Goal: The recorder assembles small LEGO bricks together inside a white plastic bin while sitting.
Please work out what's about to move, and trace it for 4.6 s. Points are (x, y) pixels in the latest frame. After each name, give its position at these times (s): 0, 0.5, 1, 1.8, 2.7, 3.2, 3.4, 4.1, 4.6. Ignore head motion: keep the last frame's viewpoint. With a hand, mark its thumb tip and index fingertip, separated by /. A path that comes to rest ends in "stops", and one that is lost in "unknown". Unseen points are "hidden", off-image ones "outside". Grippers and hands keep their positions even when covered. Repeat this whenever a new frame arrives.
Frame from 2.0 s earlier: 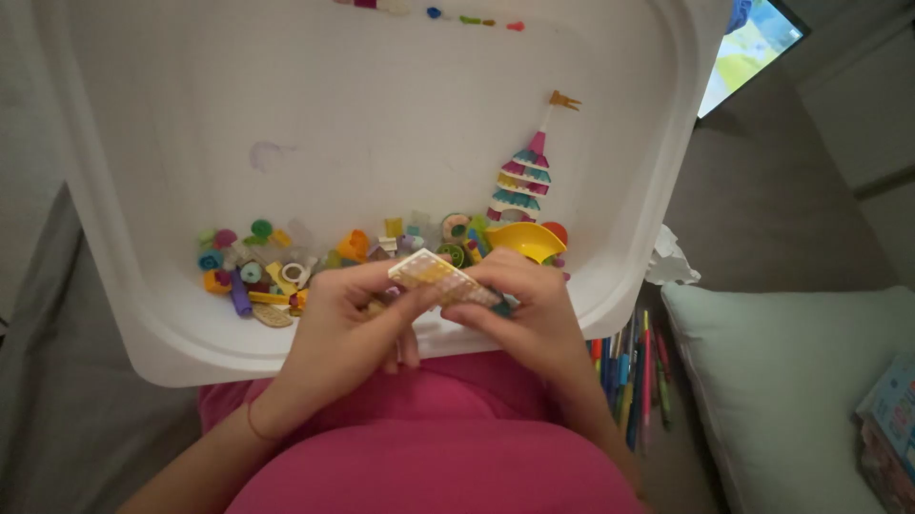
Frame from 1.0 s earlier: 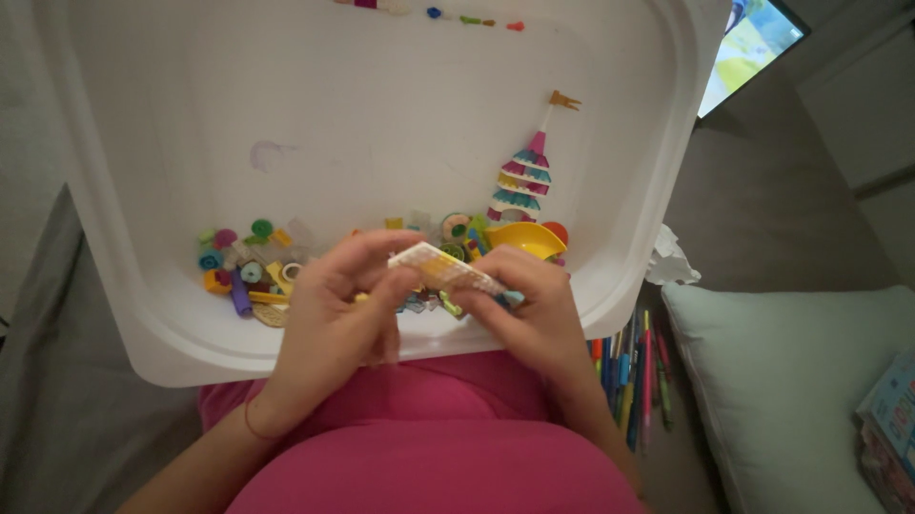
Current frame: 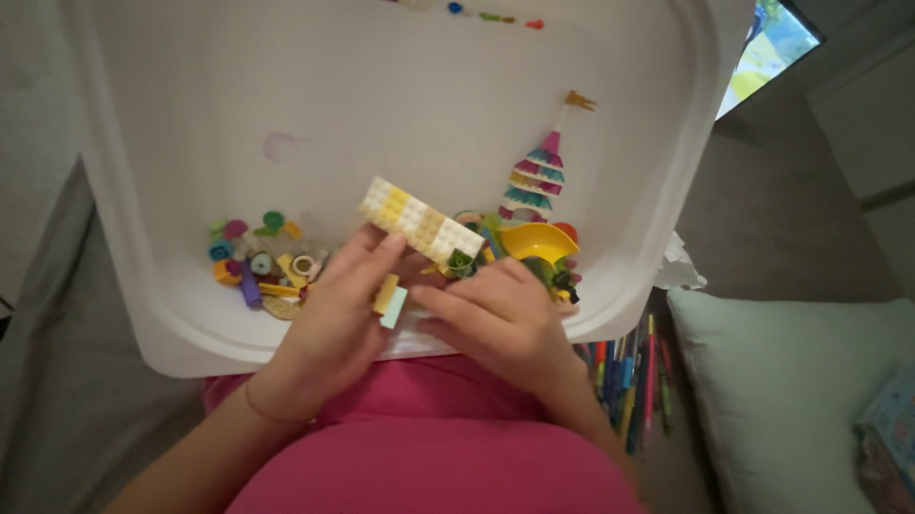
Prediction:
white, yellow and tan LEGO plate assembly: (419, 223) (422, 225) (432, 247) (450, 247) (461, 261) (453, 255) (452, 257) (470, 270) (477, 279)
long yellow LEGO brick: (385, 294) (437, 328) (446, 309) (460, 278) (466, 294) (491, 294) (540, 253) (498, 264) (503, 269)
pale blue LEGO brick: (395, 307) (451, 327) (514, 258) (441, 280) (448, 297) (460, 286) (459, 289) (472, 303) (479, 316)
left hand: (393, 239)/(417, 214) (404, 249)/(412, 223) (411, 257)/(381, 207) (447, 293)/(453, 269) (454, 310)/(459, 282) (441, 300)/(444, 271) (453, 301)/(449, 270) (461, 313)/(462, 283) (468, 329)/(472, 300)
right hand: (429, 325)/(425, 294) (441, 335)/(439, 313) (520, 269)/(502, 229) (460, 300)/(462, 259) (474, 303)/(475, 278) (501, 301)/(497, 286) (545, 259)/(544, 245) (501, 271)/(511, 224) (497, 283)/(491, 251)

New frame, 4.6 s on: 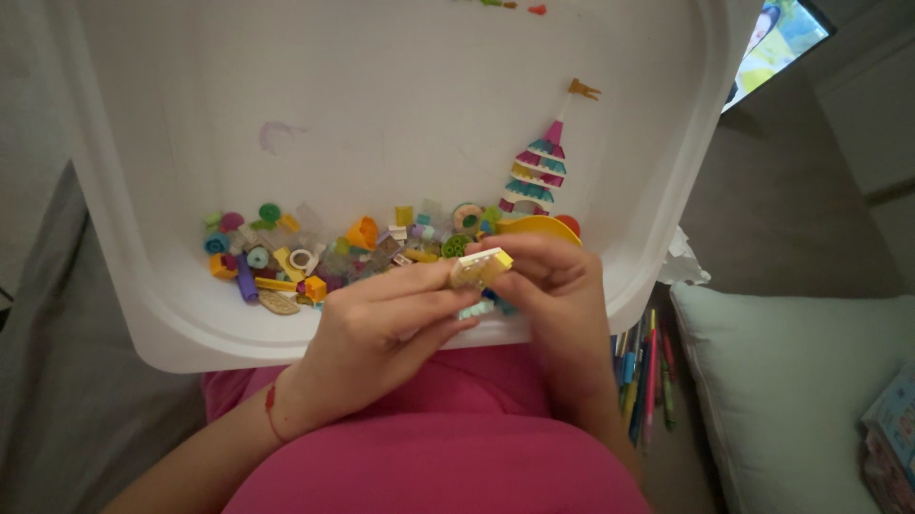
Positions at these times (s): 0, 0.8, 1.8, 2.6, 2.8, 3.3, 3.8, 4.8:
white, yellow and tan LEGO plate assembly: (475, 270) (473, 270) (433, 221) (434, 238) (431, 239) (425, 250) (421, 268) (439, 292)
long yellow LEGO brick: (500, 260) (494, 263) (453, 213) (450, 210) (446, 211) (436, 235) (426, 258) (414, 299)
pale blue LEGO brick: (476, 308) (473, 308) (454, 265) (456, 252) (458, 254) (453, 263) (454, 267) (463, 297)
left hand: (465, 322)/(469, 292) (461, 318)/(467, 291) (440, 282)/(443, 242) (436, 279)/(411, 188) (438, 278)/(426, 202) (441, 279)/(426, 242) (442, 282)/(453, 241) (452, 315)/(463, 279)
right hand: (495, 274)/(488, 241) (484, 278)/(485, 260) (469, 272)/(484, 255) (462, 269)/(473, 244) (464, 271)/(469, 245) (460, 273)/(463, 244) (459, 273)/(469, 252) (458, 311)/(472, 269)

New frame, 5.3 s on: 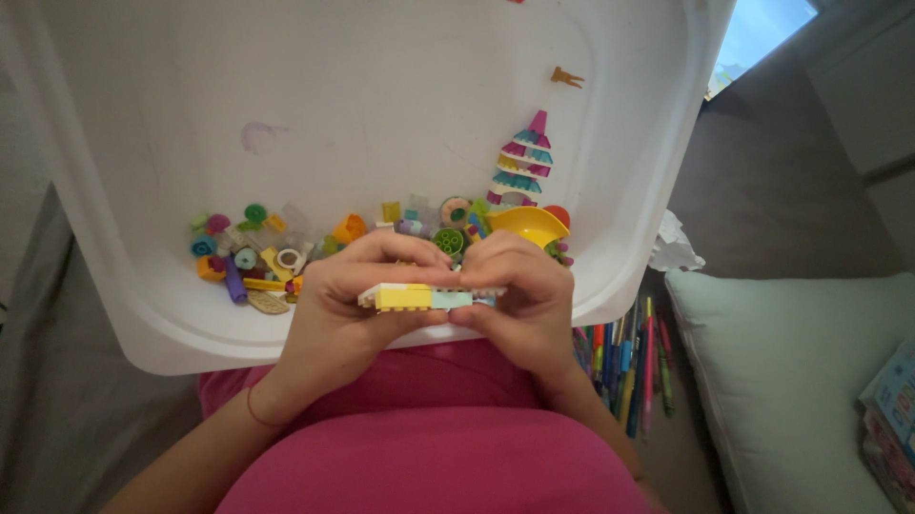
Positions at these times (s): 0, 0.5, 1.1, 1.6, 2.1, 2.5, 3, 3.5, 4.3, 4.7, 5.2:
white, yellow and tan LEGO plate assembly: (429, 291) (427, 293) (441, 271) (434, 261) (461, 198) (303, 198) (220, 198) (183, 182) (279, 200) (381, 259) (397, 288)
long yellow LEGO brick: (403, 297) (403, 294) (411, 273) (417, 260) (478, 186) (283, 175) (193, 148) (144, 127) (214, 172) (345, 272) (358, 317)
pale blue LEGO brick: (452, 298) (452, 297) (458, 281) (460, 255) (400, 225) (348, 199) (270, 195) (239, 170) (291, 181) (404, 259) (415, 289)
notched yellow LEGO brick: hidden hidden hidden hidden hidden hidden hidden hidden (352, 287) (463, 264) (463, 277)
left hand: (439, 314)/(450, 276) (438, 314)/(445, 276) (427, 293)/(428, 261) (413, 294)/(417, 235) (328, 253)/(336, 201) (306, 220)/(321, 203) (227, 208)/(146, 124) (190, 208)/(60, 117) (250, 203)/(243, 166) (375, 269)/(385, 238) (404, 303)/(399, 275)
right hand: (450, 314)/(465, 283) (451, 309)/(466, 288) (455, 292)/(468, 255) (447, 268)/(457, 230) (489, 224)/(505, 201) (463, 199)/(471, 154) (445, 228)/(449, 218) (324, 294)/(290, 268) (368, 286)/(358, 267) (475, 265)/(490, 255) (472, 270)/(493, 263)

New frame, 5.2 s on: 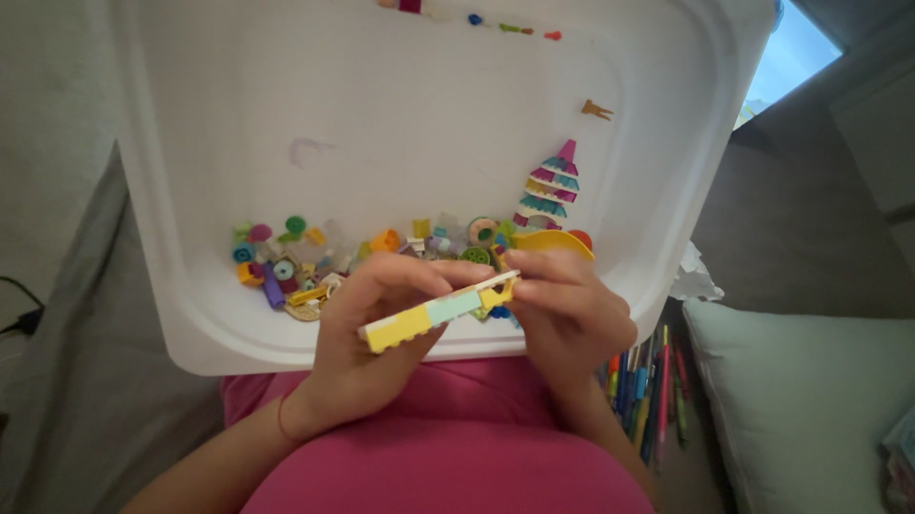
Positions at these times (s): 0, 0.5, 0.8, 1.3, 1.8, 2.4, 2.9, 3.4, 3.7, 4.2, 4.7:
white, yellow and tan LEGO plate assembly: (436, 303) (413, 329) (416, 334) (412, 346) (409, 346) (422, 335) (432, 313) (444, 289) (446, 303) (465, 280) (431, 250)
long yellow LEGO brick: (399, 328) (369, 356) (376, 365) (376, 376) (371, 374) (384, 345) (396, 328) (406, 293) (412, 307) (447, 247) (393, 218)
pale blue LEGO brick: (453, 304) (426, 336) (431, 344) (429, 351) (430, 355) (437, 330) (448, 316) (457, 291) (462, 305) (489, 265) (441, 231)
notched yellow LEGO brick: (496, 294) (475, 319) (479, 324) (477, 330) (478, 337) (481, 320) (490, 308) (498, 290) (500, 306) (494, 275) (488, 245)
left hand: (441, 317)/(440, 290) (468, 344)/(448, 313) (448, 343)/(450, 318) (470, 363)/(449, 326) (465, 361)/(449, 333) (475, 375)/(484, 297) (469, 339)/(453, 301) (454, 305)/(444, 280) (459, 325)/(444, 300) (462, 311)/(464, 241) (419, 259)/(423, 230)
right hand: (505, 288)/(527, 282) (480, 321)/(504, 282) (481, 334)/(487, 290) (479, 336)/(481, 306) (474, 343)/(484, 315) (469, 340)/(468, 298) (473, 322)/(480, 293) (469, 320)/(483, 264) (468, 316)/(479, 287) (508, 273)/(510, 264) (512, 255)/(504, 219)

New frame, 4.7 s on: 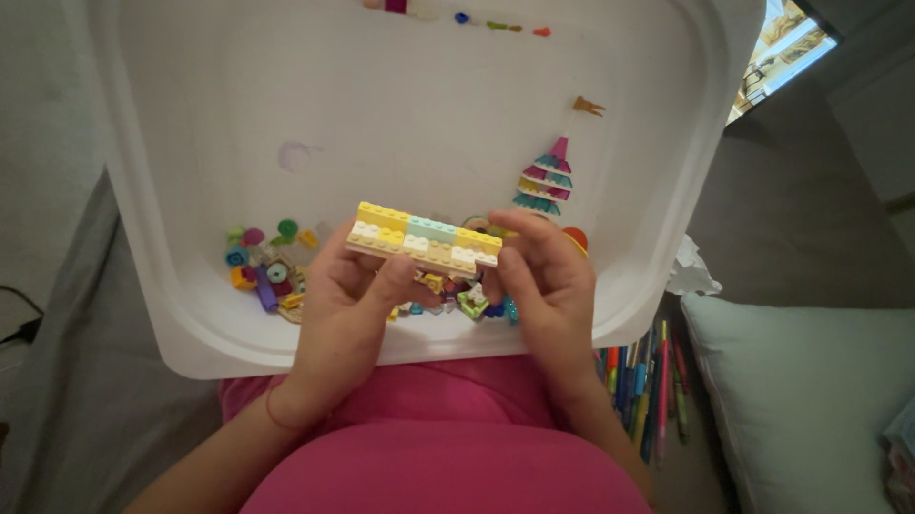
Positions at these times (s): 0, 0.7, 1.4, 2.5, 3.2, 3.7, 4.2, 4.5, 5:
white, yellow and tan LEGO plate assembly: (422, 248) (335, 232) (344, 246) (418, 252) (422, 258) (431, 264) (405, 292) (403, 296) (409, 288)
long yellow LEGO brick: (383, 217) (304, 193) (325, 196) (379, 222) (389, 221) (423, 228) (394, 275) (387, 283) (397, 268)
pale blue LEGO brick: (432, 230) (346, 217) (365, 230) (427, 232) (433, 241) (452, 257) (433, 278) (432, 281) (440, 272)
notched yellow LEGO brick: (479, 243) (391, 241) (403, 263) (471, 242) (473, 258) (472, 278) (464, 280) (459, 280) (464, 275)
small yellow LEGO brick: hidden hidden hidden (516, 241) (524, 266) hidden hidden hidden hidden
left hand: (409, 257)/(413, 229) (286, 226)/(336, 200) (306, 232)/(344, 200) (408, 258)/(408, 217) (408, 260)/(405, 204) (427, 269)/(415, 195) (452, 286)/(459, 270) (452, 290)/(465, 266) (454, 299)/(452, 289)
right hand: (504, 252)/(495, 216) (515, 259)/(517, 238) (444, 283)/(450, 267) (518, 250)/(532, 235) (534, 238)/(521, 243) (468, 287)/(482, 263) (463, 294)/(473, 279) (469, 291)/(473, 279) (467, 288)/(475, 269)

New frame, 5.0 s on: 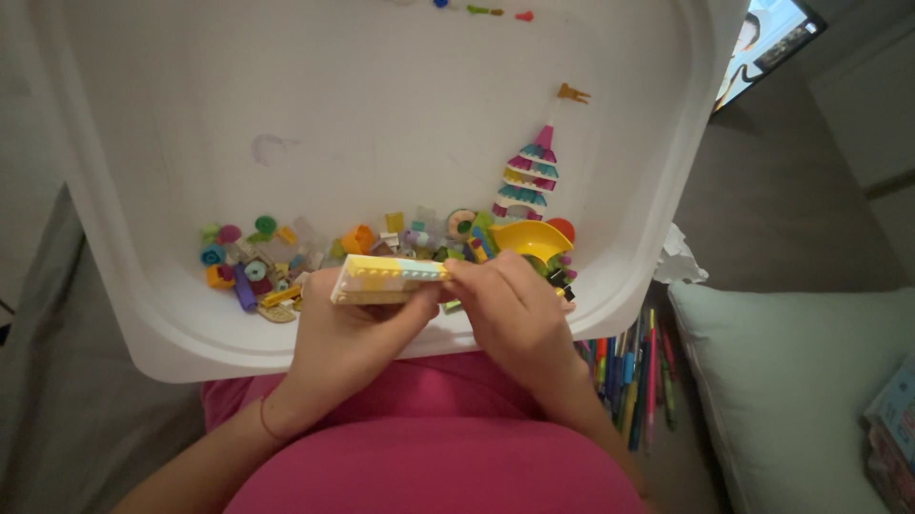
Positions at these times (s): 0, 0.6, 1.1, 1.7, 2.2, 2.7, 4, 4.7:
white, yellow and tan LEGO plate assembly: (387, 286) (383, 287) (380, 280) (385, 262) (376, 273) (387, 276) (411, 287) (404, 297)
long yellow LEGO brick: (375, 266) (368, 267) (363, 258) (349, 242) (337, 249) (350, 256) (378, 309) (375, 321)
pale blue LEGO brick: (419, 268) (414, 272) (410, 269) (402, 247) (388, 256) (400, 261) (426, 290) (423, 299)
notched yellow LEGO brick: (445, 271) (440, 275) (439, 275) (468, 251) (465, 279) (465, 279) hidden hidden
small yellow LEGO brick: hidden hidden hidden hidden hidden (504, 248) (470, 275) (463, 283)
left hand: (435, 296)/(432, 285) (430, 288)/(434, 284) (426, 289)/(430, 281) (427, 266)/(435, 258) (398, 262)/(404, 257) (412, 271)/(423, 271) (420, 291)/(444, 261) (444, 311)/(436, 275)
right hand: (447, 284)/(455, 265) (447, 284)/(454, 270) (444, 283)/(457, 271) (480, 263)/(487, 245) (510, 276)/(478, 225) (493, 261)/(495, 230) (475, 279)/(484, 246) (469, 290)/(466, 260)

